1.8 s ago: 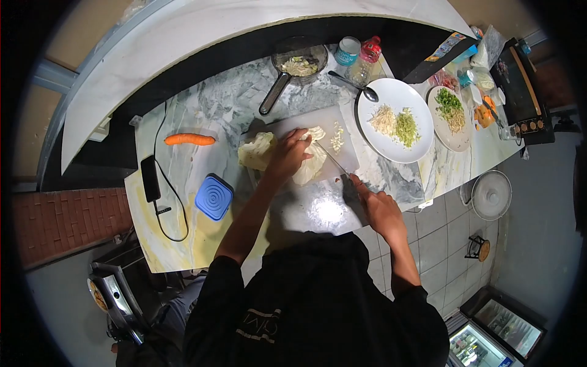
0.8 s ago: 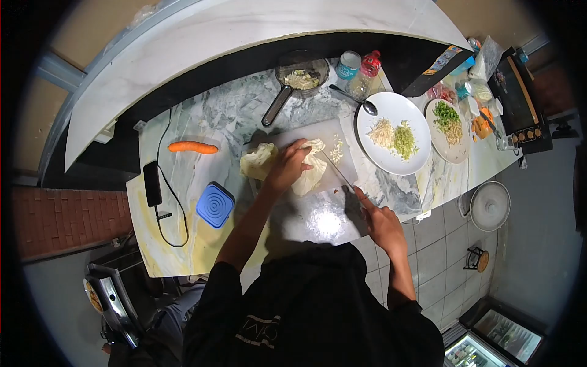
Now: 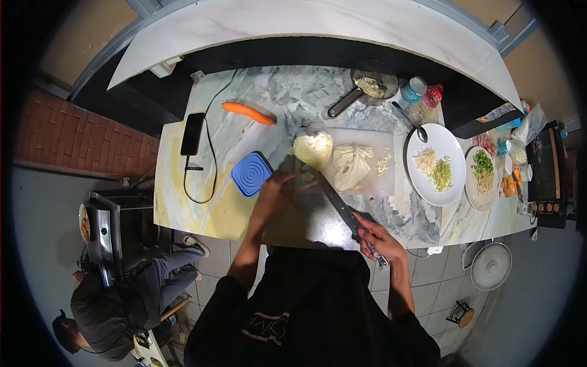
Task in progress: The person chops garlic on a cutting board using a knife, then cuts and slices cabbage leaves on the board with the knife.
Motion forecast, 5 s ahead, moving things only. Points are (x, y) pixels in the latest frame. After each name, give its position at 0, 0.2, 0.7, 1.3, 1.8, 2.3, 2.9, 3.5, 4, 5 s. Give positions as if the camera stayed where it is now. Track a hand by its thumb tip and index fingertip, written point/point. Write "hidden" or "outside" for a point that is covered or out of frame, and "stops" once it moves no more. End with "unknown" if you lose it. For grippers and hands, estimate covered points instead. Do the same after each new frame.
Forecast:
kitchen knife: (349, 216) (343, 224) (340, 231) (342, 229) (341, 229) (339, 229) (362, 218) (371, 212) (378, 201) (364, 185)
left hand: (297, 191)/(295, 175) (302, 193)/(300, 172) (304, 189)/(305, 174) (304, 188)/(306, 173) (303, 188)/(306, 178) (304, 188)/(307, 181) (310, 184)/(310, 180) (355, 173)/(361, 157) (354, 174)/(359, 157) (353, 174)/(355, 152)
right hand: (360, 232)/(354, 215) (356, 240)/(350, 222) (351, 246)/(346, 228) (354, 243)/(349, 227) (351, 241)/(345, 226) (351, 241)/(344, 225) (369, 239)/(368, 217) (370, 229)/(381, 204) (375, 225)/(384, 199) (362, 214)/(369, 186)

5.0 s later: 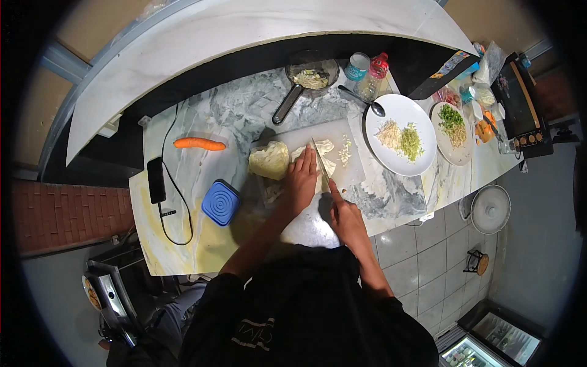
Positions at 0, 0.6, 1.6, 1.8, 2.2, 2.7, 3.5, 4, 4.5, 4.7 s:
kitchen knife: (329, 182) (328, 179) (326, 180) (326, 181) (329, 183) (328, 181) (320, 176) (319, 182) (318, 191) (318, 192)
left hand: (316, 173)/(312, 151) (309, 169)/(312, 149) stops
right hand: (336, 211)/(335, 181) (337, 210)/(334, 180) (335, 214)/(332, 181) (335, 215)/(333, 181) (332, 220)/(333, 182) (332, 218)/(333, 181) (321, 210)/(327, 175) (319, 217)/(327, 182) (316, 227)/(325, 192) (317, 230)/(326, 194)

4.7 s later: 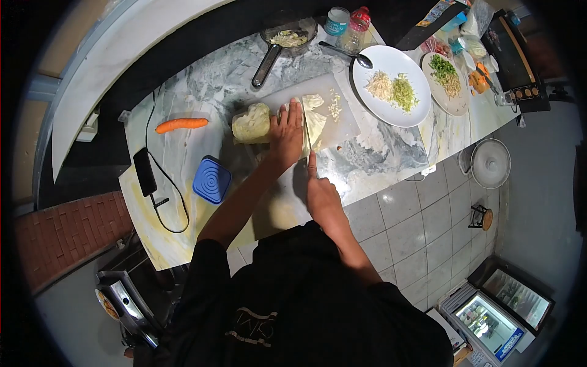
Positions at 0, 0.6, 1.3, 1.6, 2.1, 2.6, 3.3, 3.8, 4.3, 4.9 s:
kitchen knife: (311, 151) (313, 167) (322, 164) (330, 157) (324, 138) (318, 136) (315, 133) (317, 138) (319, 146) (322, 147)
left hand: (296, 128)/(296, 104) (296, 127)/(297, 104) (302, 137)/(298, 97) (305, 132)/(295, 93) (305, 133)/(292, 91) (304, 135)/(293, 92) (303, 135)/(294, 92) (304, 134)/(294, 91) (304, 134)/(293, 91) (301, 148)/(292, 92)
right hand: (316, 192)/(320, 153) (315, 205)/(321, 168) (329, 198)/(327, 162) (342, 187)/(337, 153) (336, 167)/(328, 134) (320, 168)/(320, 132) (326, 162)/(319, 128) (330, 170)/(322, 136) (332, 182)/(324, 147) (334, 183)/(327, 146)

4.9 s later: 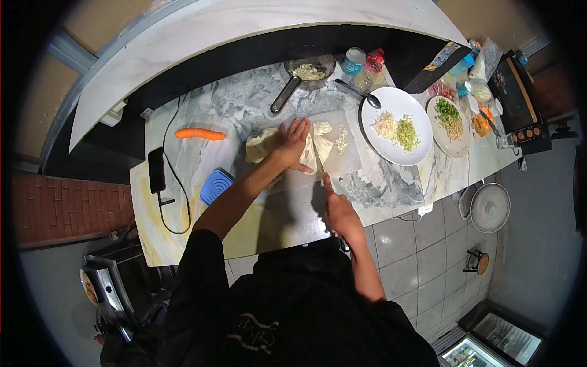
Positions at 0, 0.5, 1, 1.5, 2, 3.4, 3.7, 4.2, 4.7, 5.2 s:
kitchen knife: (325, 175) (320, 177) (317, 183) (319, 187) (318, 196) (317, 193) (321, 194) (325, 180) (363, 166) (336, 174)
loose cabbage leaves: (314, 149) (313, 149) (313, 149) (312, 149) (312, 149) (311, 149) (306, 153) (302, 159) (321, 141) (312, 157)
right hand: (332, 209)/(330, 175) (320, 212)/(325, 176) (319, 217)/(325, 184) (320, 224)/(326, 190) (321, 236)/(325, 201) (315, 228)/(324, 196) (324, 230)/(329, 196) (328, 209)/(331, 179) (365, 187)/(369, 160) (341, 197)/(344, 166)

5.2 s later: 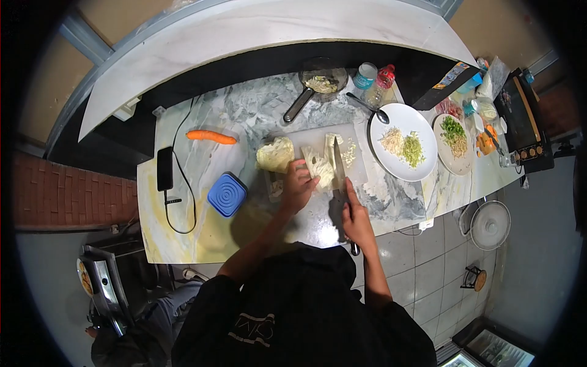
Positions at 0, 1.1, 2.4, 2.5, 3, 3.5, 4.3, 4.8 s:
kitchen knife: (343, 185) (319, 191) (322, 204) (321, 205) (321, 204) stops
left hand: (318, 179)/(306, 162) (311, 180)/(304, 166) (307, 186)/(310, 179) (308, 186)/(310, 179) (310, 187)/(309, 177) (311, 185)/(310, 180) stops
right hand: (347, 208)/(351, 178) (322, 219)/(326, 188) (329, 231)/(329, 203) (329, 231)/(329, 203) (327, 232)/(327, 203) (324, 234)/(326, 202) (318, 234)/(325, 202) (318, 237)/(324, 203)

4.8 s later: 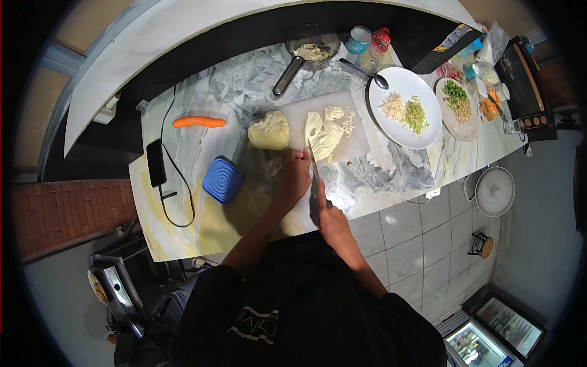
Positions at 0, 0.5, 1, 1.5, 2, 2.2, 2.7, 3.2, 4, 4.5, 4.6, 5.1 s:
kitchen knife: (318, 179) (320, 183) (321, 171) (321, 171) (318, 165) (316, 161) (320, 166) (318, 160) (319, 147) (321, 148) (321, 145) (313, 129)
left hand: (308, 160)/(308, 158) (306, 162)/(308, 161) (309, 161)/(307, 153) (310, 162)/(302, 138) (307, 158)/(305, 138) (307, 161)/(305, 139) (310, 164)/(301, 134) (311, 166)/(300, 130) (313, 157)/(295, 127) stops
right hand: (323, 215)/(326, 179) (324, 216)/(328, 181) (332, 204)/(328, 169) (334, 205)/(328, 172) (325, 200)/(323, 163) (323, 196)/(322, 159) (332, 200)/(325, 164) (333, 197)/(323, 159) (336, 176)/(321, 143) (343, 174)/(323, 142) (345, 170)/(323, 139) (337, 148)/(312, 122)

